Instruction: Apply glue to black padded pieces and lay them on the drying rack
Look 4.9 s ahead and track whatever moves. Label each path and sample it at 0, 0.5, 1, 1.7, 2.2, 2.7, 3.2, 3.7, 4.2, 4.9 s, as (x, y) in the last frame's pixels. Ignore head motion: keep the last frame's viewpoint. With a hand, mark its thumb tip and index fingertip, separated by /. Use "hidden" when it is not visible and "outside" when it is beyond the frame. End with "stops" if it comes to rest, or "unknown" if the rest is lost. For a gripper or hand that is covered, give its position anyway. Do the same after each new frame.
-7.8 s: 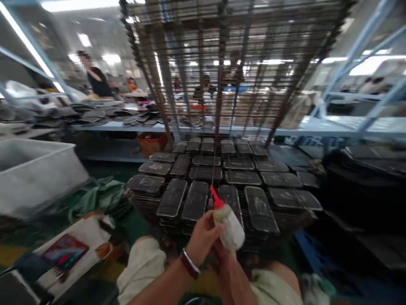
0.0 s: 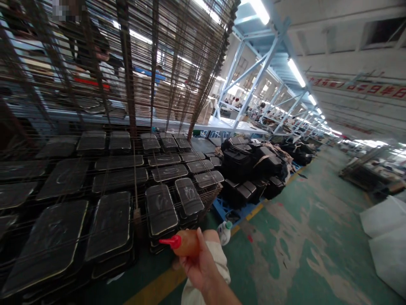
amber glue bottle with red nozzle: (186, 243) (202, 224) (219, 201) (194, 201) (176, 204) (184, 196) (186, 202) (183, 204) (182, 203) (187, 211)
right hand: (197, 229)/(185, 234) (213, 219)/(206, 212) (227, 196)/(223, 187) (201, 193)/(196, 188) (187, 191)/(181, 191) (194, 185)/(188, 183) (191, 195)/(188, 190) (187, 197)/(184, 193) (185, 196)/(183, 190) (192, 206)/(187, 194)

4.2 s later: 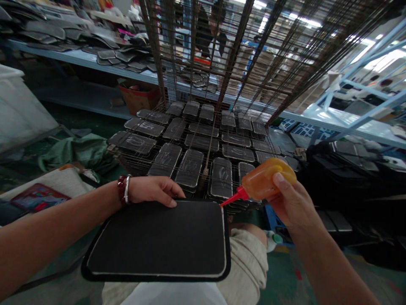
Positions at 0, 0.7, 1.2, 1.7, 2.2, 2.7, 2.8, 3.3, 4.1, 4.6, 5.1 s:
amber glue bottle with red nozzle: (266, 180) (271, 189) (276, 197) (278, 195) (270, 202) (253, 211) (250, 212) (237, 220) (238, 222) (254, 213) (241, 222)
black padded piece: (160, 239) (160, 229) (159, 223) (170, 225) (175, 226) (178, 219) (178, 218) (182, 209) (175, 191) (176, 184) (175, 185)
left hand: (178, 209)/(186, 209) (177, 201)/(184, 201) (174, 194)/(181, 191) (176, 194)/(181, 189) (177, 196)/(180, 191) (177, 193)/(179, 189) (177, 193)/(179, 188) (176, 190)/(178, 186) (164, 180)/(163, 175) (160, 181)/(158, 180) (160, 183)/(157, 182)
right hand: (277, 174)/(270, 168) (283, 187)/(275, 174) (292, 199)/(282, 177) (291, 194)/(286, 185) (281, 200)/(278, 194) (262, 209)/(263, 202) (259, 210)/(260, 201) (244, 219)/(246, 207) (246, 223)/(247, 206) (261, 215)/(262, 205) (243, 227)/(252, 210)

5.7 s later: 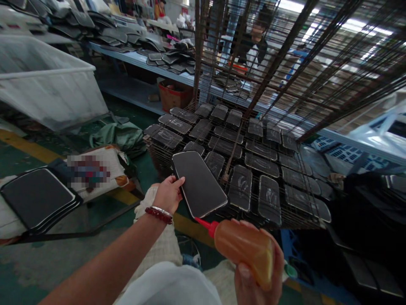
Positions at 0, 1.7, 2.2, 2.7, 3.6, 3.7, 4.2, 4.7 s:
amber glue bottle with red nozzle: (243, 248) hidden hidden (330, 238) (336, 217) (331, 218) (318, 223) (300, 234)
black padded piece: (197, 184) hidden hidden hidden (208, 219) stops

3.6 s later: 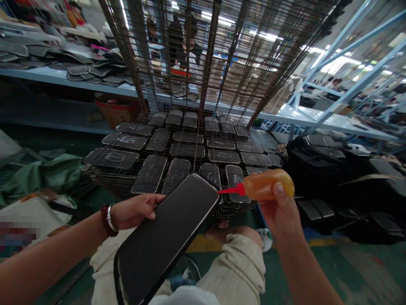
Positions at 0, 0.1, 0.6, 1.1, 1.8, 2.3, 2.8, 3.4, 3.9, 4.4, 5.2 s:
amber glue bottle with red nozzle: (265, 186) (264, 187) (258, 195) (247, 211) (236, 235) (235, 245) (238, 225) (238, 230) (221, 213) (215, 212) (230, 203)
black padded piece: (166, 236) (166, 235) (169, 237) (172, 232) (172, 225) (172, 217) (170, 215) (166, 203) (172, 208) (178, 221) (173, 224)
left hand: (153, 222)/(176, 207) (154, 222)/(176, 208) (155, 221)/(175, 207) (156, 221)/(174, 207) (155, 219)/(173, 204) (156, 215)/(171, 200) (156, 213)/(168, 198) (154, 208)/(161, 195) (164, 215)/(165, 201) (170, 222)/(174, 207) (164, 220)/(171, 203)
right hand: (277, 183)/(271, 174) (275, 184)/(270, 177) (267, 191)/(264, 185) (256, 208)/(255, 196) (243, 236)/(244, 213) (243, 252)/(244, 220) (244, 229)/(247, 206) (245, 230)/(245, 212) (232, 207)/(225, 203) (220, 217)/(228, 191) (232, 213)/(239, 189)

